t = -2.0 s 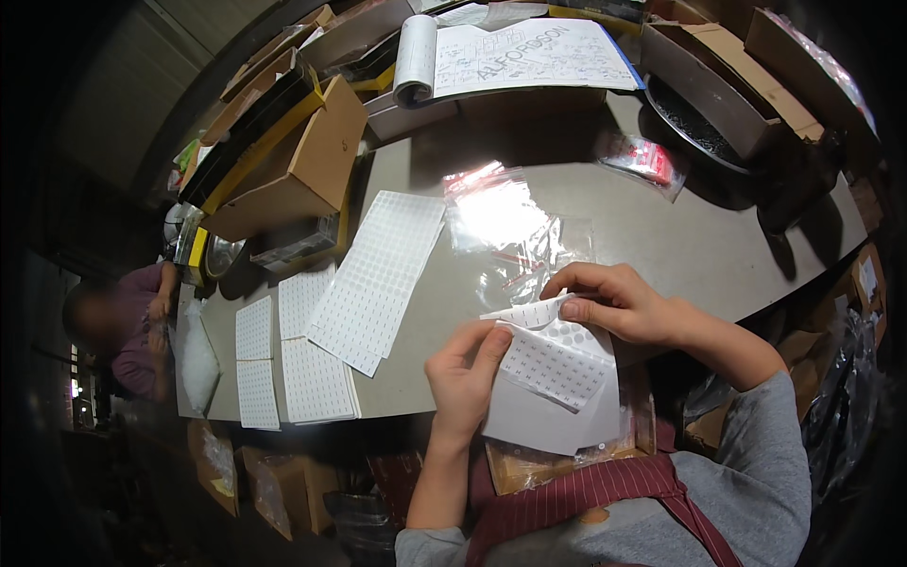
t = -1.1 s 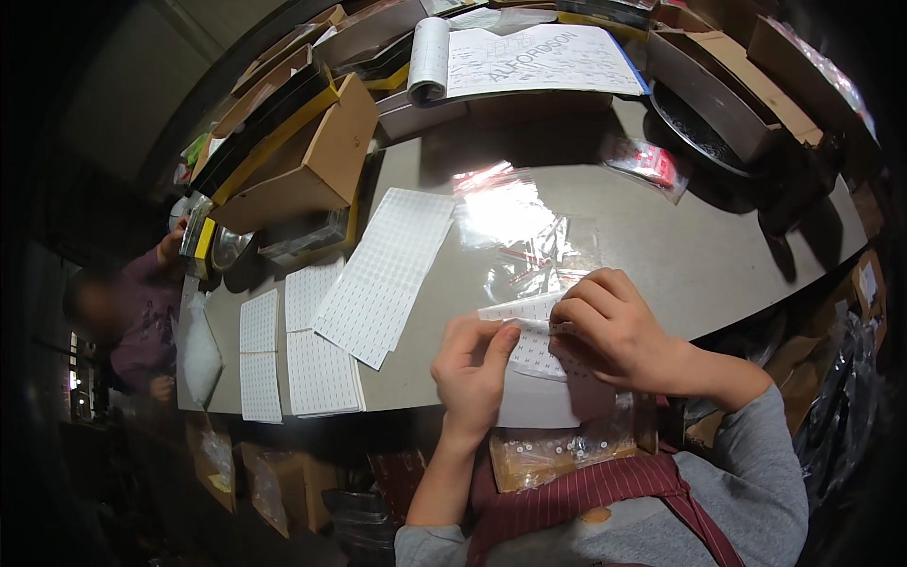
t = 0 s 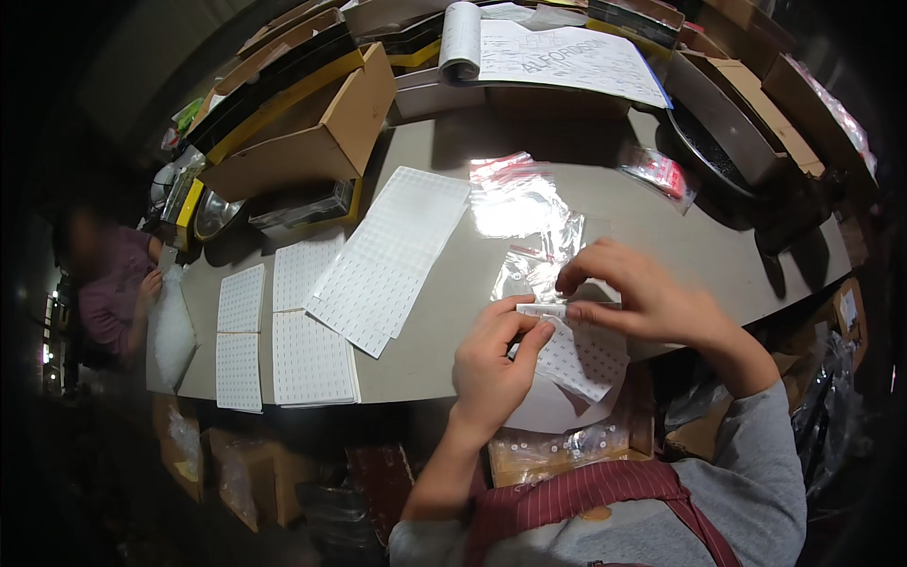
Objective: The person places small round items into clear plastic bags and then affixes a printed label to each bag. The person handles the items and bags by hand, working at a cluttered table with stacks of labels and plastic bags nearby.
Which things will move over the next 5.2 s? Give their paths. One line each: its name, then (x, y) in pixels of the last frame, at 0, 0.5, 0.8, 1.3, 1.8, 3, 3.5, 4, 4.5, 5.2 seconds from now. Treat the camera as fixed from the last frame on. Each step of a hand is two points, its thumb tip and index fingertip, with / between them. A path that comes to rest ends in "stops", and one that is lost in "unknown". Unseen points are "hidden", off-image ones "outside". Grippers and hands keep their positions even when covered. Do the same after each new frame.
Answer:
folded white label sheets: (570, 361) (556, 352) (555, 352) (582, 371) (574, 358) (576, 375) (571, 380) (571, 377) (557, 390) (582, 393)
small clear zip bag: (551, 265) (551, 265) (551, 265) (548, 282) (554, 265) (554, 265) (554, 265) (554, 265) (554, 265) (540, 279)
left hand: (545, 328)/(538, 329) (530, 321)/(521, 320) (523, 328)/(521, 324) (552, 341)/(542, 339) (543, 336)/(534, 336) (531, 345)/(535, 336) (536, 353)/(542, 338) (542, 351)/(541, 343) (541, 348)/(541, 339) (563, 365)/(561, 361)
right hand: (582, 312)/(571, 283) (599, 331)/(597, 303) (597, 341)/(596, 319) (563, 300)/(557, 286) (608, 307)/(603, 283) (603, 338)/(581, 321) (625, 348)/(589, 341) (586, 347)/(574, 320) (584, 355)/(566, 336) (524, 261)/(534, 261)

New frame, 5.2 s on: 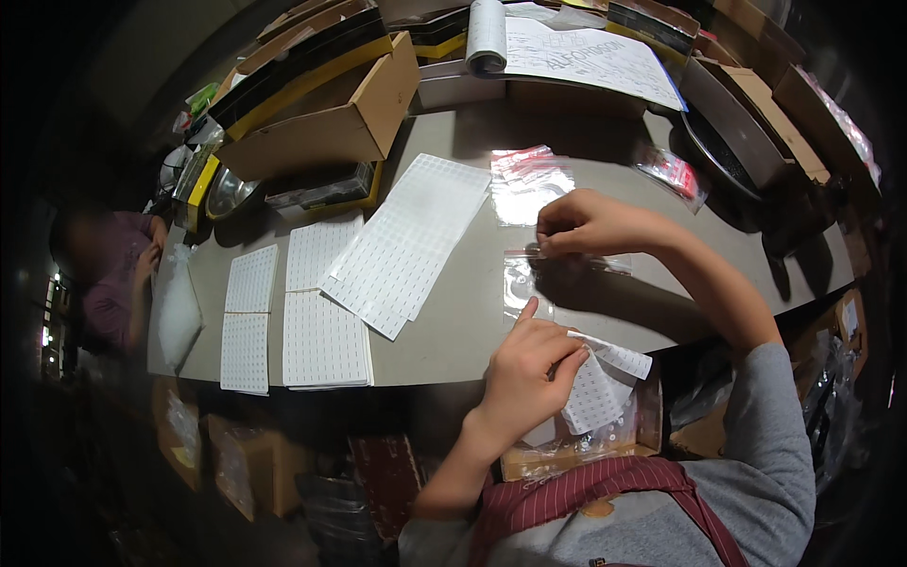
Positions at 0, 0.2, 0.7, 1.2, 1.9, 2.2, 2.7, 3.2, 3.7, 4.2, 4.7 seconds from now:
folded white label sheets: (598, 383) (604, 382) (603, 381) (593, 385) (597, 380) (598, 392) (584, 453) (505, 422) (566, 358) (573, 362) (576, 365)
small clear zip bag: (526, 283) (526, 283) (526, 283) (526, 283) (524, 287) (538, 300) (585, 345) hidden hidden hidden hidden
small clear zip bag: (560, 269) (576, 271) (582, 270) (586, 270) (586, 270) (586, 270) (626, 354) hidden hidden hidden hidden
small clear zip bag: (613, 243) (613, 243) (613, 243) (613, 243) (613, 243) (613, 243) (613, 243) (613, 243) (622, 282) (616, 256) (609, 259)
left hand: (580, 354)/(578, 349) (584, 354)/(582, 349) (581, 356)/(580, 349) (573, 350)/(572, 346) (578, 348)/(573, 348) (577, 365)/(571, 362) (540, 420)/(550, 411) (444, 353)/(464, 350) (508, 337)/(513, 328) (539, 332)/(535, 329) (539, 335)/(533, 334)
right hand: (545, 250)/(554, 251) (589, 261)/(595, 263) (604, 268)/(614, 247) (615, 349)/(612, 332) (547, 288)/(555, 273) (623, 288)/(610, 265) (647, 363)/(616, 348) (656, 307)/(636, 289) (633, 278)/(631, 289) (604, 334)/(602, 304) (628, 273)/(626, 253)

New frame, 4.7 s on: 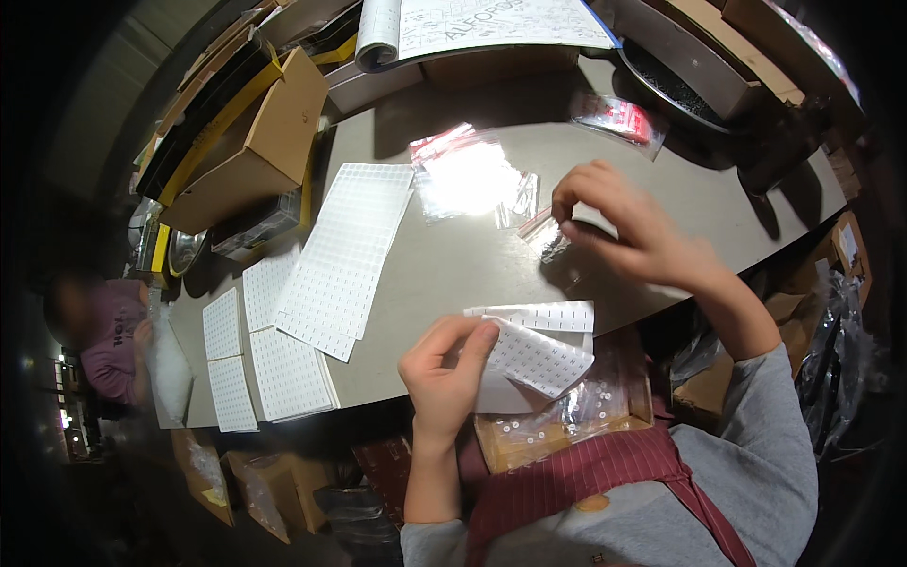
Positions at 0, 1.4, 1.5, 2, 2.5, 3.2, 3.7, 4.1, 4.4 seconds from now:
folded white label sheets: (536, 354) (504, 342) (503, 341) (504, 338) (512, 338) (492, 365) (503, 358) (511, 349) (507, 338)
small clear zip bag: (547, 237) (555, 216) (555, 216) (555, 216) (551, 222) (612, 375) hidden hidden hidden
small clear zip bag: hidden hidden hidden hidden hidden hidden (512, 203) (530, 223) (528, 213)
left hand: (490, 330)/(484, 329) (456, 316)/(460, 318) (455, 316)/(459, 319) (455, 316)/(456, 320) (449, 315)/(452, 319) (406, 342)/(413, 332) (427, 340)/(432, 329) (439, 331)/(442, 325) (451, 326)/(450, 324)
right hand: (576, 245)/(567, 225) (555, 312)/(548, 288) (554, 310)/(546, 286) (556, 311)/(549, 294) (582, 237)/(578, 220) (612, 339)/(601, 325) (535, 191)/(525, 185) (556, 220)/(544, 193) (547, 284)/(532, 263)

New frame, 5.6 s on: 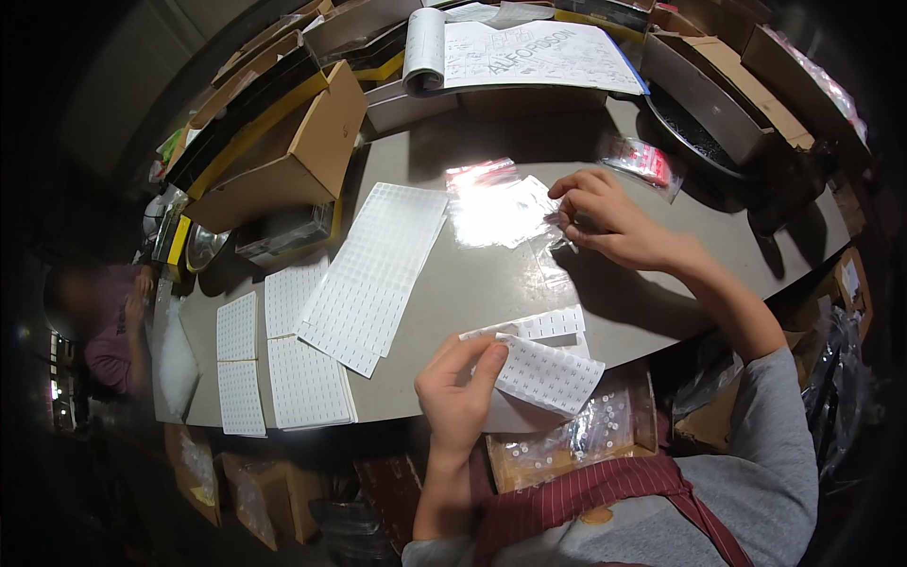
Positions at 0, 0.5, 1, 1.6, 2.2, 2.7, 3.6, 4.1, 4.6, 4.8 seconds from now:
folded white label sheets: (541, 369) (543, 370) (531, 372) (522, 360) (525, 361) (513, 373) (535, 368) (537, 363) (550, 386) (540, 390)
small clear zip bag: (558, 234) (561, 227) (568, 232) (568, 232) (563, 235) (601, 390) hidden hidden hidden hidden
left hand: (499, 350)/(495, 341) (501, 354)/(500, 343) (490, 346)/(487, 346) (476, 338)/(475, 343) (473, 338)/(476, 342) (442, 359)/(447, 354) (498, 361)/(491, 350) (495, 354)/(494, 345) (510, 357)/(508, 346) (503, 357)/(505, 345)
right hand: (578, 236)/(565, 221) (576, 240)/(565, 219) (561, 341)/(551, 317) (580, 344)/(572, 331) (567, 228)/(564, 214) (619, 371)/(604, 341) (544, 321)/(522, 295) (550, 326)/(529, 298) (534, 339)/(513, 317) (541, 349)/(522, 334)

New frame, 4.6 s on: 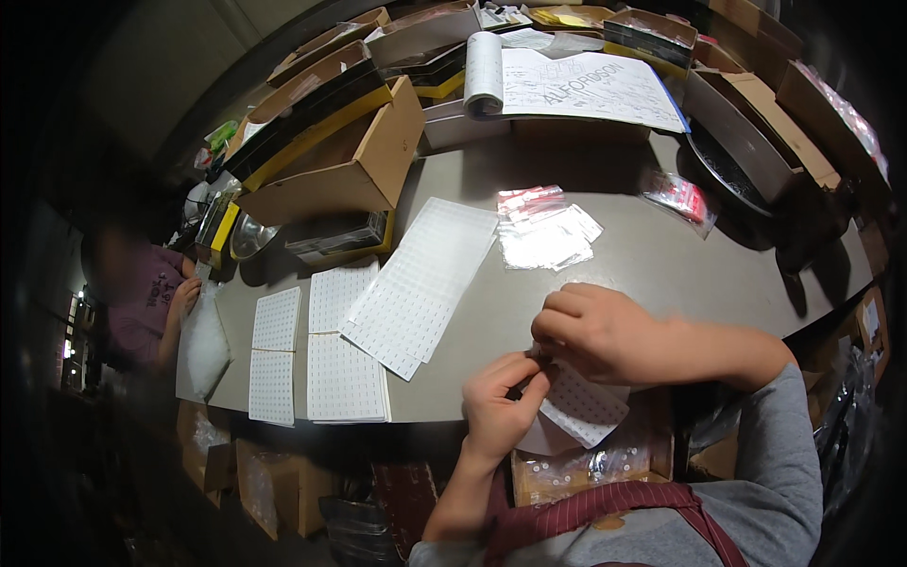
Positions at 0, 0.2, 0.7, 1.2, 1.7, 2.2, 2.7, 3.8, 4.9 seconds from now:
folded white label sheets: (578, 404) (569, 407) (577, 394) (578, 405) (577, 403) (576, 400) (572, 395) (558, 396) (565, 375)
small clear zip bag: hidden hidden (579, 291) (630, 307) (628, 305) (638, 292) (619, 271) (635, 268) (635, 268)
left hand: (543, 374)/(542, 363) (537, 373)/(540, 362) (543, 372)/(542, 369) (538, 383)/(540, 376) (539, 385)/(539, 379) (535, 382)/(537, 376) (530, 380)/(532, 373) (527, 363)/(523, 370) (527, 361)/(522, 348)
right hand: (568, 359)/(550, 336) (573, 368)/(558, 352) (608, 309)/(599, 296) (643, 306)/(644, 307) (649, 321)/(649, 311) (645, 284)/(656, 255) (647, 268)/(612, 230) (556, 372)/(552, 344) (606, 353)/(608, 334)

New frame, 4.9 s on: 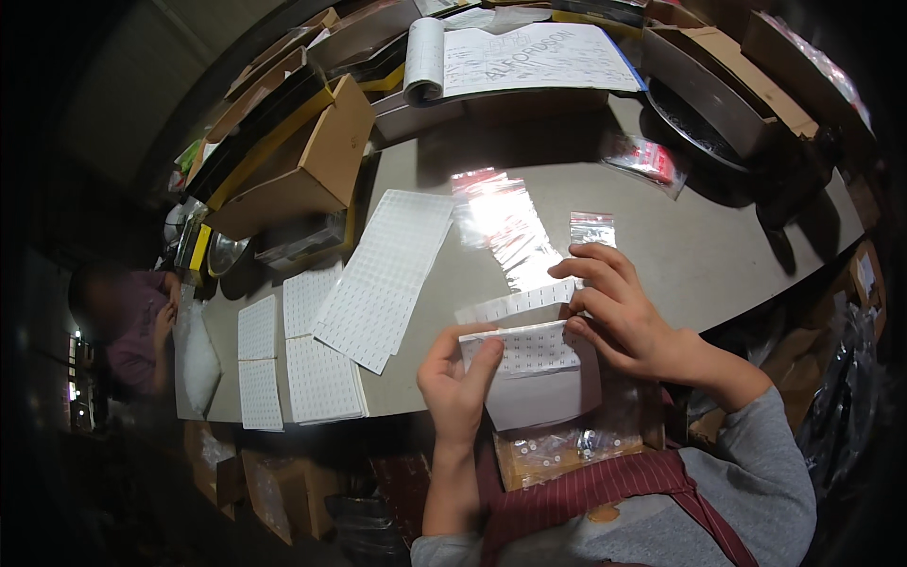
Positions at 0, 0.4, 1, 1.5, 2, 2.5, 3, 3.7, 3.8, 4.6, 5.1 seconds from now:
folded white label sheets: (536, 354) (533, 357) (530, 356) (527, 356) (527, 361) (485, 386) (526, 381) (582, 378) (584, 378) (570, 354) (563, 353)
small clear zip bag: (592, 232) (592, 232) (592, 232) (589, 242) (600, 226) (616, 393) hidden hidden hidden hidden hidden
left hand: (494, 343)/(489, 331) (489, 337)/(484, 334) (484, 333)/(477, 331) (478, 338)/(470, 337) (477, 345)/(468, 341) (419, 375)/(414, 363) (487, 375)/(478, 360) (561, 358)/(557, 349) (561, 358)/(557, 349) (535, 348)/(534, 334) (525, 336)/(521, 329)
right hand: (578, 328)/(577, 308) (573, 338)/(572, 307) (598, 304)/(597, 285) (589, 225)/(597, 208) (596, 212)/(602, 203) (612, 386)/(598, 369) (633, 391)/(611, 386) (584, 338)/(576, 318) (585, 339)/(576, 318) (602, 216)/(607, 194) (617, 343)/(596, 324)

